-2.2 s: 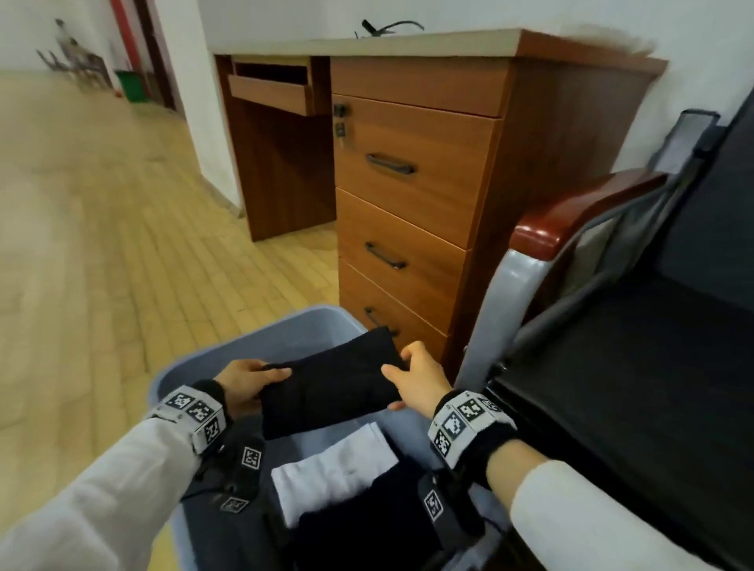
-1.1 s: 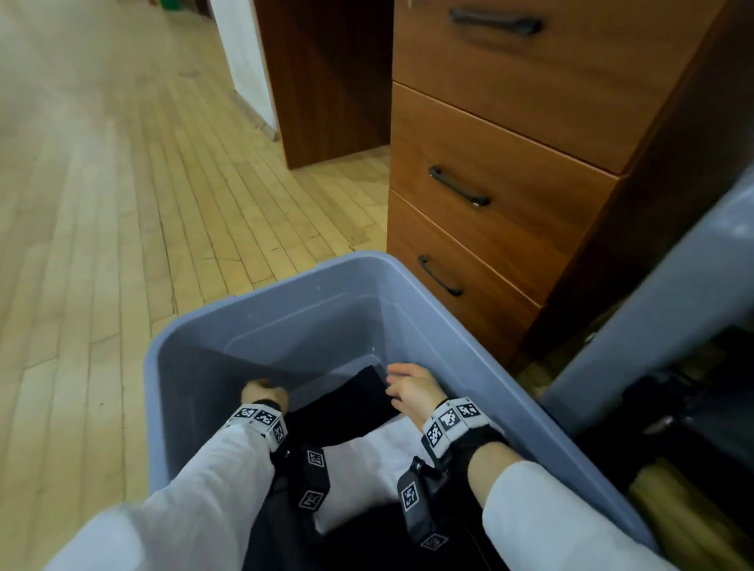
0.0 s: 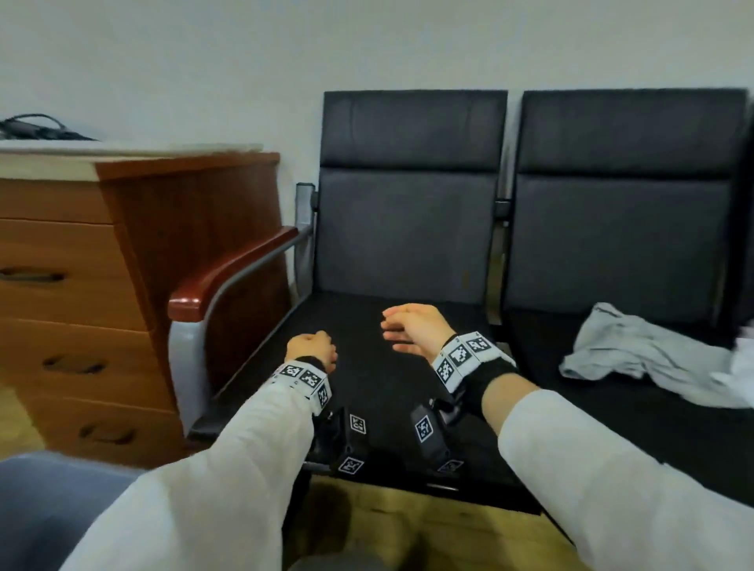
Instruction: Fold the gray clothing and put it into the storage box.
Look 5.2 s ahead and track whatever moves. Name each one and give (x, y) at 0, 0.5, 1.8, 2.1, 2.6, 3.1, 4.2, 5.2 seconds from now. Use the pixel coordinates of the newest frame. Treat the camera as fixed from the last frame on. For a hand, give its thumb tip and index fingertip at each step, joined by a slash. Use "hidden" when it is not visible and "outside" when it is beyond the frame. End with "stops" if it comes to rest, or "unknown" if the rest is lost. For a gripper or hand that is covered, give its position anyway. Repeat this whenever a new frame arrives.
gray clothing: (646, 351) (687, 347) (669, 359) (634, 359) (583, 337) (505, 355) (450, 361) (459, 360)
left hand: (326, 336)/(338, 339) (480, 359)/(481, 349) (547, 372)/(561, 366) (547, 346)/(564, 349) (576, 359)/(550, 350) (470, 305)/(464, 316) (375, 348)/(362, 337) (333, 371)/(335, 366)
right hand: (393, 319)/(387, 315) (601, 358)/(590, 347) (568, 356)/(561, 356) (626, 388)/(628, 387) (587, 311)/(587, 323) (527, 364)/(521, 372) (476, 355)/(477, 361) (540, 351)/(530, 349)

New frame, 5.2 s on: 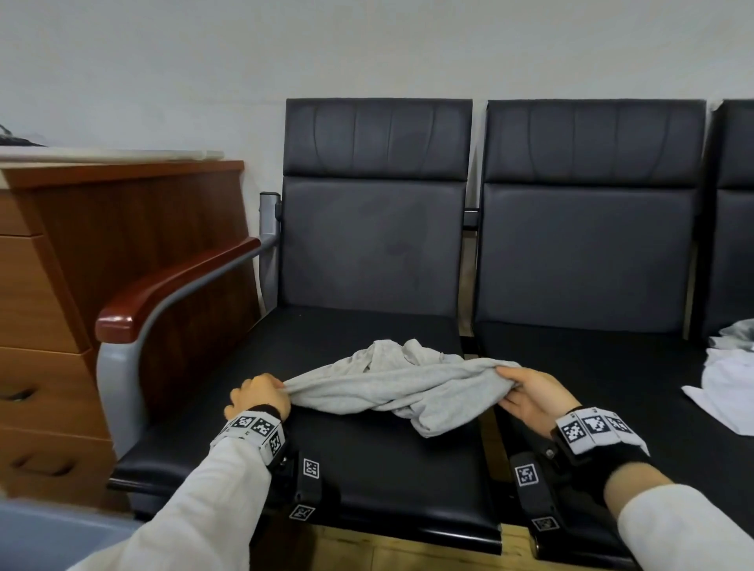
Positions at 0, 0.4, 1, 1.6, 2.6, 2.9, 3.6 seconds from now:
gray clothing: (403, 384) (421, 391) (419, 391) (417, 395) (413, 405) (393, 331) (415, 347)
left hand: (278, 396)/(282, 390) (288, 379)/(288, 388) (287, 385)/(280, 384) (266, 389)/(268, 382) (261, 409)/(261, 411) (216, 269)/(222, 271) (77, 115)/(91, 122)
right hand: (496, 369)/(487, 366) (521, 351)/(524, 372) (526, 374)/(515, 378) (514, 381)/(509, 388) (538, 417)/(528, 409) (568, 280)/(560, 261) (701, 93)/(667, 119)

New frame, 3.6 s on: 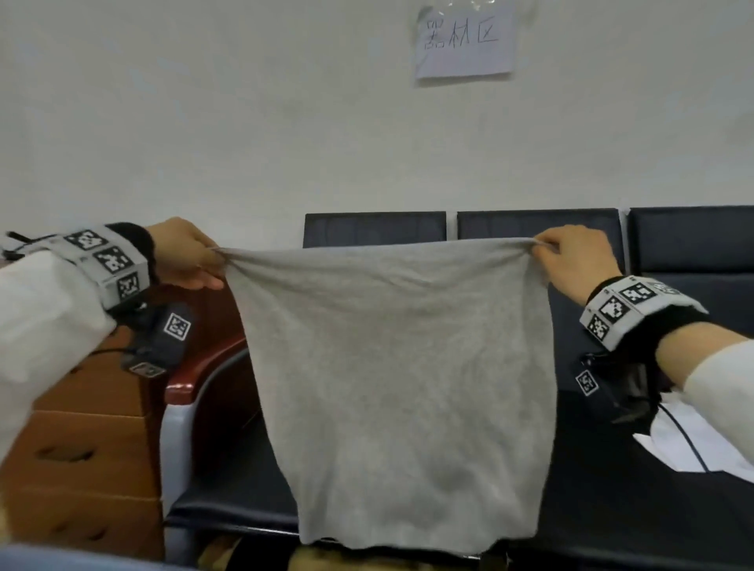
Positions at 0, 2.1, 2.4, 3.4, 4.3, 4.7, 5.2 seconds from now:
gray clothing: (398, 389) (369, 409) (356, 372) (354, 467) (365, 461) (365, 461) (363, 452)
right hand: (540, 243)/(531, 253) (481, 294)/(477, 292) (463, 270)/(454, 269) (467, 481)/(463, 488) (407, 445)/(412, 449) (413, 437)/(422, 444) (443, 431)/(439, 437)

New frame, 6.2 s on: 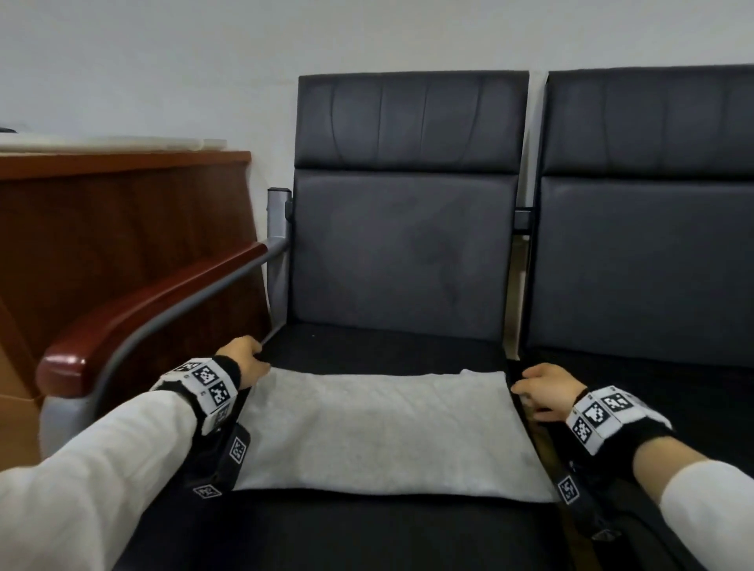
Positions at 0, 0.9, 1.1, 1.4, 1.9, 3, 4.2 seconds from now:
gray clothing: (386, 433) (416, 460) (416, 468) (413, 464) (339, 468) (353, 461) (302, 452)
left hand: (270, 368)/(259, 355) (378, 506)/(349, 440) (372, 450)/(374, 432) (414, 438)/(418, 442) (318, 434)/(328, 437) (337, 411)/(346, 432) (302, 445)/(268, 443)
right hand: (512, 393)/(515, 383) (546, 446)/(529, 437) (540, 401)/(536, 415) (476, 385)/(467, 375) (356, 430)/(361, 401) (367, 436)/(366, 421) (339, 433)/(329, 442)

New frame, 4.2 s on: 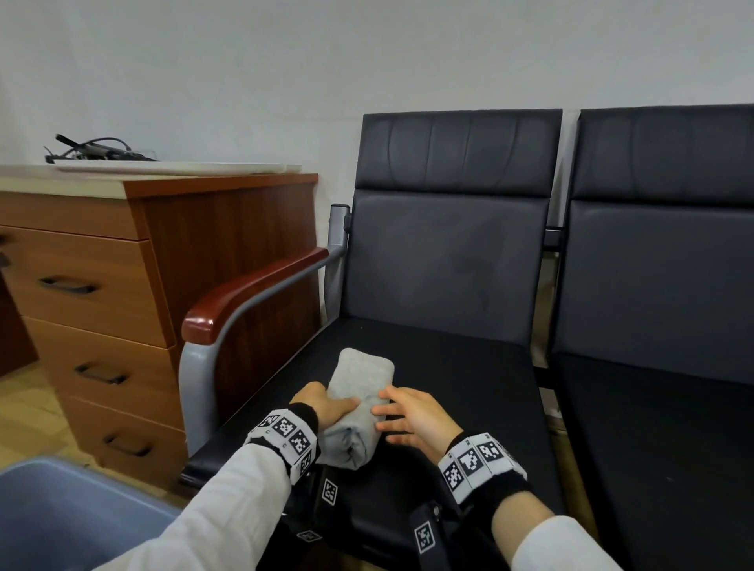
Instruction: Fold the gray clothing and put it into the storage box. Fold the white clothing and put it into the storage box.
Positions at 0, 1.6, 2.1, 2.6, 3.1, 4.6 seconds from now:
gray clothing: (356, 403) (33, 501) outside outside outside hidden
left hand: (356, 398)/(328, 398) outside outside outside outside (639, 427)/(639, 420)
right hand: (386, 386)/(377, 394) (118, 450)/(124, 438) (103, 533)/(57, 559) outside outside/(30, 566) outside

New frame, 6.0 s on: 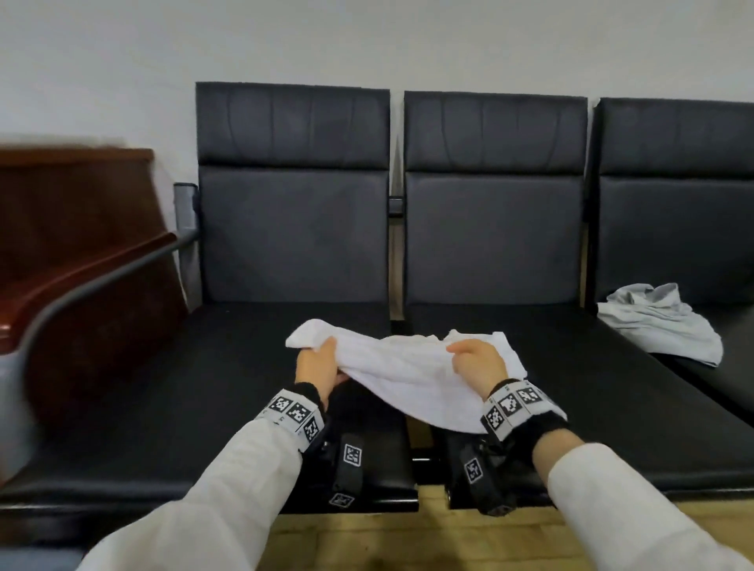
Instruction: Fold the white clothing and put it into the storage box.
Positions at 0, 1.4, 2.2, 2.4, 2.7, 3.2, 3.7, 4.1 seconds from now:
white clothing: (412, 374) (300, 393) (312, 380) (305, 379) (303, 384) (270, 331) (312, 411) (280, 382)
left hand: (330, 342)/(332, 336) (155, 391)/(156, 380) (178, 374)/(182, 374) (139, 373)/(139, 373) (178, 381)/(166, 360) (82, 265)/(112, 268) (234, 386)/(229, 375) (232, 396)/(216, 384)
right hand: (457, 362)/(445, 354) (377, 353)/(379, 361) (408, 334)/(404, 331) (389, 346)/(402, 315) (374, 408)/(373, 393) (401, 285)/(396, 288) (374, 390)/(391, 389) (365, 342)/(373, 323)

